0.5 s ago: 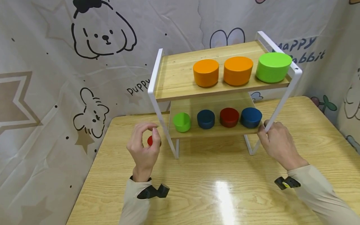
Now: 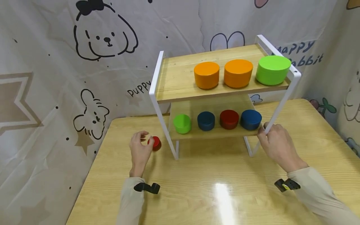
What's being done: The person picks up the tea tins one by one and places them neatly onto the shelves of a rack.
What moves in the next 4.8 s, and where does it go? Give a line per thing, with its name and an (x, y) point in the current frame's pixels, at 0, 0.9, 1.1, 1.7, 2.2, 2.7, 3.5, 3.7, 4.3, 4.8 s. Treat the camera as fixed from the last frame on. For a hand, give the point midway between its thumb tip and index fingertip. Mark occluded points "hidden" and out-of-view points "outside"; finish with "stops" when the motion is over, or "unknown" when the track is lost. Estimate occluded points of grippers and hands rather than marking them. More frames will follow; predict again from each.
small red round tea tin: (155, 143) (154, 143) (154, 144) (153, 144) (153, 141) (149, 134) (145, 130) (145, 131) (148, 131) (146, 129)
left hand: (151, 135) (156, 141) (155, 142) (155, 142) (155, 139) (151, 132) (148, 127) (147, 127) (150, 127) (149, 124)

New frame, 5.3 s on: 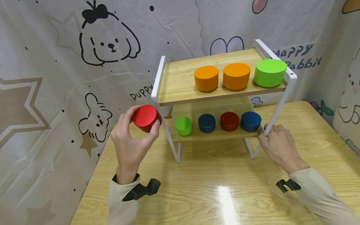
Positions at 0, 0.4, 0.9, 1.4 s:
small red round tea tin: (147, 118) (155, 99) (171, 82) (174, 83)
left hand: (149, 114) (158, 96) (174, 79) (176, 80)

